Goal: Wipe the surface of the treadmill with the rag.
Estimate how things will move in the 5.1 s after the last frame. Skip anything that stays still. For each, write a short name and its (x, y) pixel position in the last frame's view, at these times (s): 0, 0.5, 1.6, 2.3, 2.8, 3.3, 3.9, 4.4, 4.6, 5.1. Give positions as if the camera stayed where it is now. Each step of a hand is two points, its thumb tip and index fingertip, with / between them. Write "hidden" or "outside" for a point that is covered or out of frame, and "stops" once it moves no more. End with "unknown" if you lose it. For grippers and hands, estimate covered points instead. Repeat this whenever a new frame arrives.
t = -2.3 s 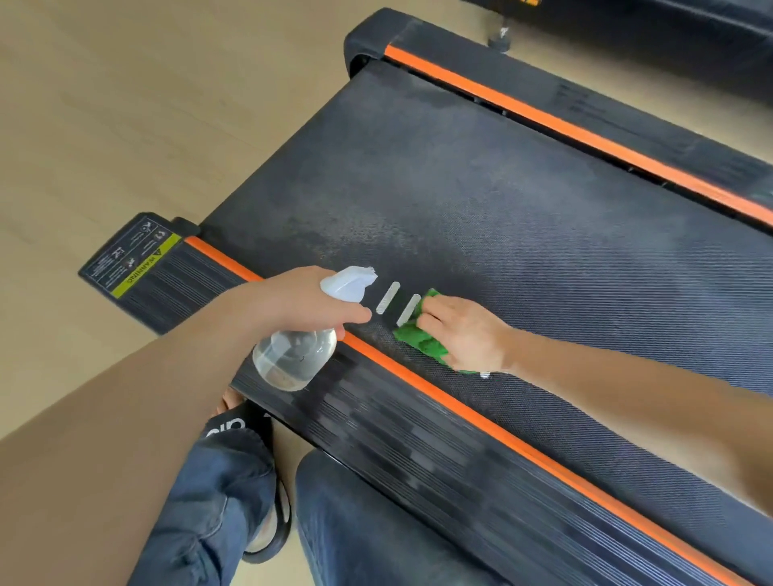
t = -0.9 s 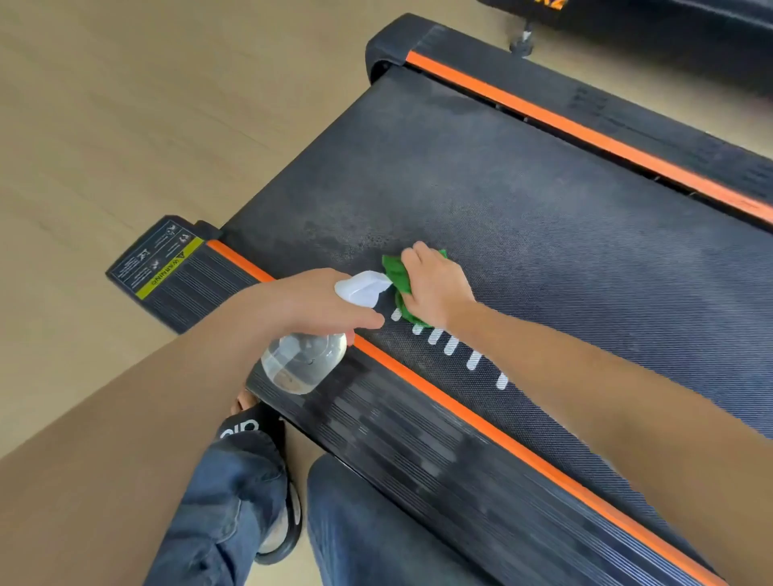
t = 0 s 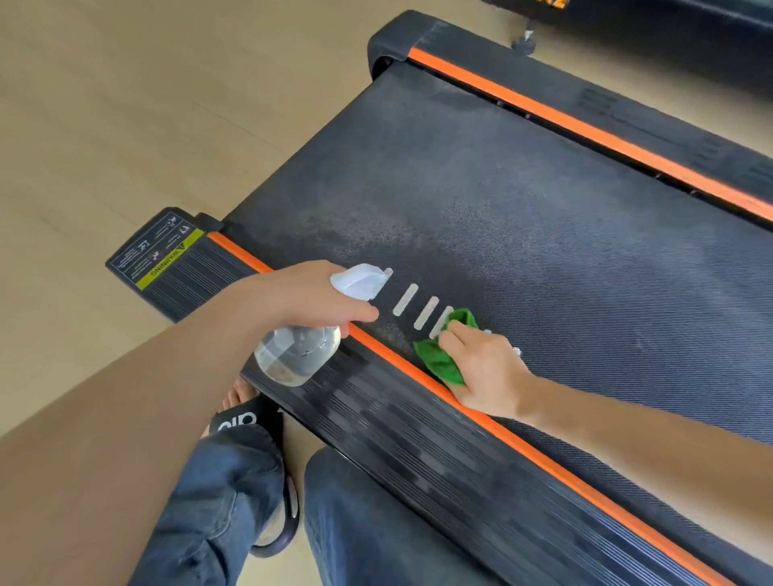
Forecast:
clear spray bottle with white nozzle: (312, 332) (292, 338) (310, 348) (247, 316) (258, 309) (270, 318) (281, 314) (262, 312) (274, 312) (274, 322)
green rag: (446, 349) (418, 332) (492, 374) (352, 274) (371, 316) (384, 306) (474, 388) (410, 346) (512, 411) (355, 304)
left hand: (378, 307)/(360, 312) (362, 312)/(345, 311) (384, 323)/(360, 341) (314, 277)/(299, 289) (324, 268)/(304, 288) (335, 280)/(310, 303) (349, 277)/(327, 292) (333, 278)/(309, 300) (341, 278)/(321, 294) (343, 284)/(320, 303)
right hand: (445, 372)/(448, 352) (421, 350)/(419, 323) (487, 392)/(493, 377) (337, 262)/(353, 239) (371, 330)/(378, 326) (378, 292)/(381, 282) (464, 387)/(470, 393) (403, 344)/(410, 347) (509, 420)/(511, 419) (349, 279)/(359, 279)

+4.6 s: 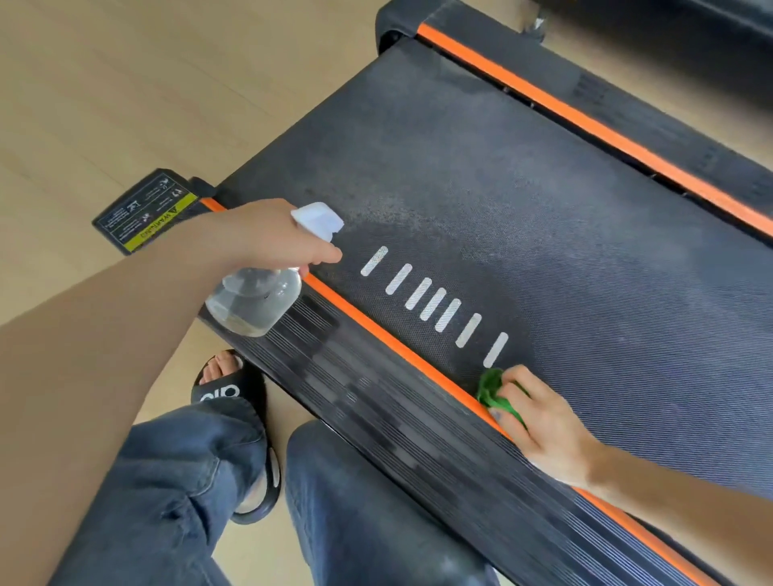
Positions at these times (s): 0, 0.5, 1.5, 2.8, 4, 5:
clear spray bottle with white nozzle: (268, 280) (268, 290) (287, 280) (290, 279) (260, 277) (252, 278)
green rag: (496, 393) (349, 281) (406, 318) (405, 307) (387, 253) (395, 227)
left hand: (338, 251)/(317, 266) (340, 257)/(315, 275) (347, 251)/(321, 266) (345, 248)/(322, 258) (323, 240)/(291, 248) (313, 244)/(281, 250)
right hand: (493, 401)/(495, 400) (344, 254)/(355, 256) (402, 307)/(408, 310) (389, 287)/(401, 279) (386, 241)/(404, 241) (398, 222)/(410, 214)

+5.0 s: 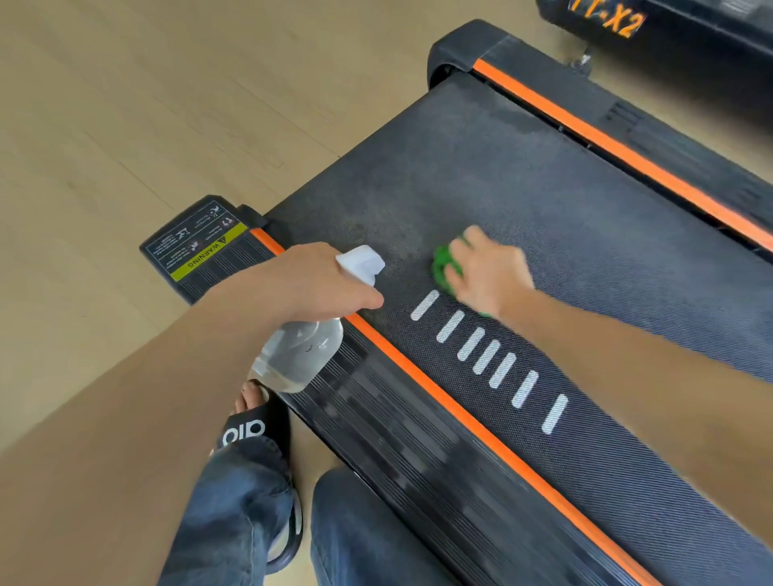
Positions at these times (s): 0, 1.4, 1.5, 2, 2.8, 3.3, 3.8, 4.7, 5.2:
clear spray bottle with white nozzle: (310, 330) (326, 332) (334, 332) (329, 331) (300, 339) (320, 336) (310, 327) (306, 297) (320, 273)
green rag: (447, 269) (440, 342) (444, 335) (432, 344) (425, 252) (428, 270) (409, 325) (429, 340) (430, 339)
left hand: (377, 296)/(342, 301) (382, 299)/(360, 293) (393, 300)/(367, 299) (385, 299)/(359, 294) (362, 300)/(332, 295) (378, 301)/(344, 295) (370, 287)/(334, 284) (356, 243)/(334, 265) (354, 218)/(339, 239)
right hand: (451, 264)/(462, 256) (442, 336)/(454, 331) (447, 334)/(458, 326) (434, 339)/(444, 333) (428, 240)/(443, 236) (430, 259)/(444, 254) (410, 314)/(423, 308) (434, 329)/(448, 331) (433, 328)/(448, 330)

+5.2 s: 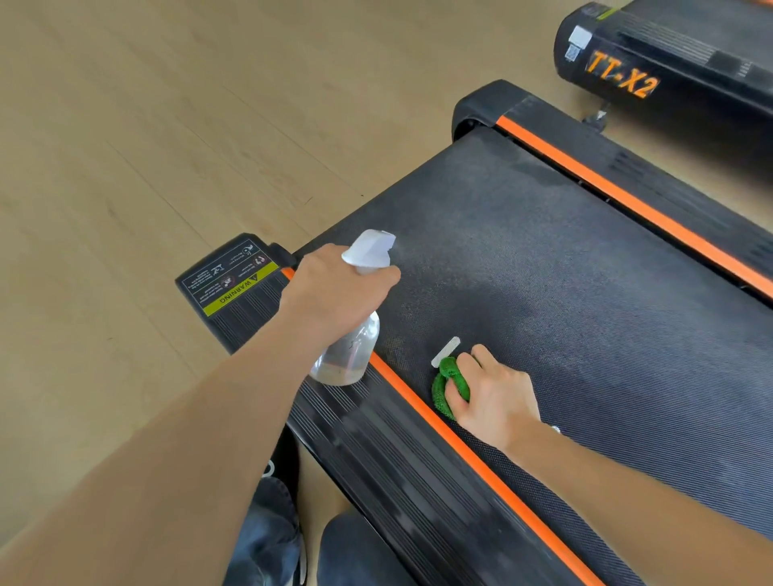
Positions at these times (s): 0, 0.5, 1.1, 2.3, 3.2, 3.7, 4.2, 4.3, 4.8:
clear spray bottle with white nozzle: (350, 320) (299, 323) (308, 372) (295, 280) (322, 250) (274, 273) (251, 289) (252, 284) (246, 281)
green rag: (451, 387) (449, 386) (449, 385) (376, 323) (425, 334) (376, 309) (385, 235) (357, 283) (339, 217)
left hand: (387, 269)/(370, 287) (324, 268)/(309, 292) (359, 329)/(340, 348) (327, 226)/(311, 248) (353, 202)/(337, 223) (306, 223)/(290, 247) (287, 236)/(272, 256) (283, 231)/(268, 255) (272, 231)/(256, 254)
right hand: (454, 375)/(469, 378) (455, 375)/(470, 379) (454, 376)/(470, 379) (377, 312)/(391, 308) (424, 320)/(437, 318) (378, 295)/(393, 293) (383, 220)/(398, 221) (359, 270)/(374, 269) (338, 197)/(352, 196)

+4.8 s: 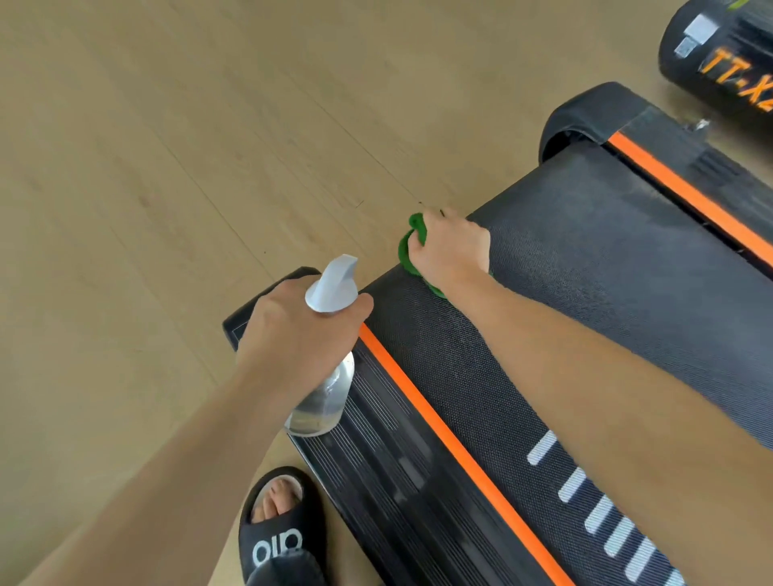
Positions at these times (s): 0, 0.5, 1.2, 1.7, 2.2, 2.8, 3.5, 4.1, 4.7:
clear spray bottle with white nozzle: (320, 360) (366, 357) (387, 376) (400, 370) (370, 367) (363, 349) (348, 353) (340, 327) (314, 343)
green rag: (415, 250) (445, 328) (517, 291) (509, 410) (463, 396) (421, 256) (484, 311) (427, 286) (446, 254)
left hand: (359, 296)/(333, 320) (409, 295)/(377, 325) (435, 316)/(403, 336) (448, 312)/(420, 336) (418, 304)/(390, 332) (403, 293)/(373, 311) (389, 292)/(360, 316) (373, 266)/(349, 291) (351, 284)/(325, 305)
right hand: (418, 228)/(432, 226) (446, 306)/(459, 304) (527, 273)/(541, 275) (511, 389)/(525, 386) (465, 381)/(481, 381) (425, 244)/(438, 244) (487, 291)/(500, 293) (428, 267)/(441, 268) (446, 238)/(459, 238)

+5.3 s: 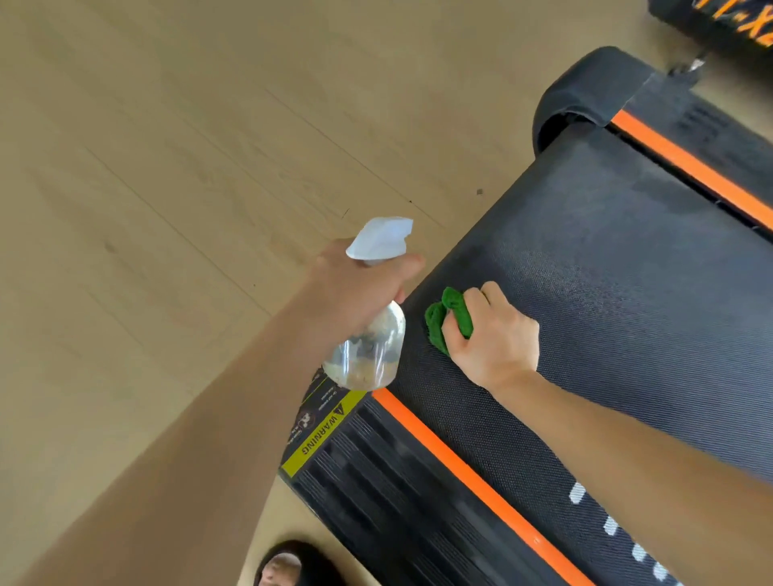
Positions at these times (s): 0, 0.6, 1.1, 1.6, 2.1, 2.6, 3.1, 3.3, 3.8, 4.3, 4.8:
clear spray bottle with white nozzle: (368, 317) (375, 262) (417, 225) (425, 218) (433, 220) (418, 213) (436, 224) (435, 237) (430, 236) (447, 212) (459, 187)
green rag: (447, 320) (444, 323) (491, 255) (504, 249) (553, 263) (562, 271) (637, 315) (658, 319) (659, 317) (566, 268) (566, 269)
left hand: (411, 258)/(400, 286) (429, 214)/(409, 231) (468, 191)/(446, 212) (484, 197)/(455, 215) (491, 214)/(470, 222) (478, 206)/(456, 217) (497, 215)/(476, 229) (498, 234)/(473, 248) (497, 230)/(476, 240) (500, 188)/(486, 203) (507, 151)/(491, 171)
right hand: (453, 309)/(471, 313) (448, 313)/(462, 310) (495, 246)/(509, 248) (516, 239)/(528, 250) (564, 249)/(577, 264) (573, 258)/(584, 277) (652, 305)/(664, 327) (675, 310)/(684, 331) (675, 307)/(688, 328) (575, 255)/(588, 273) (578, 253)/(587, 270)

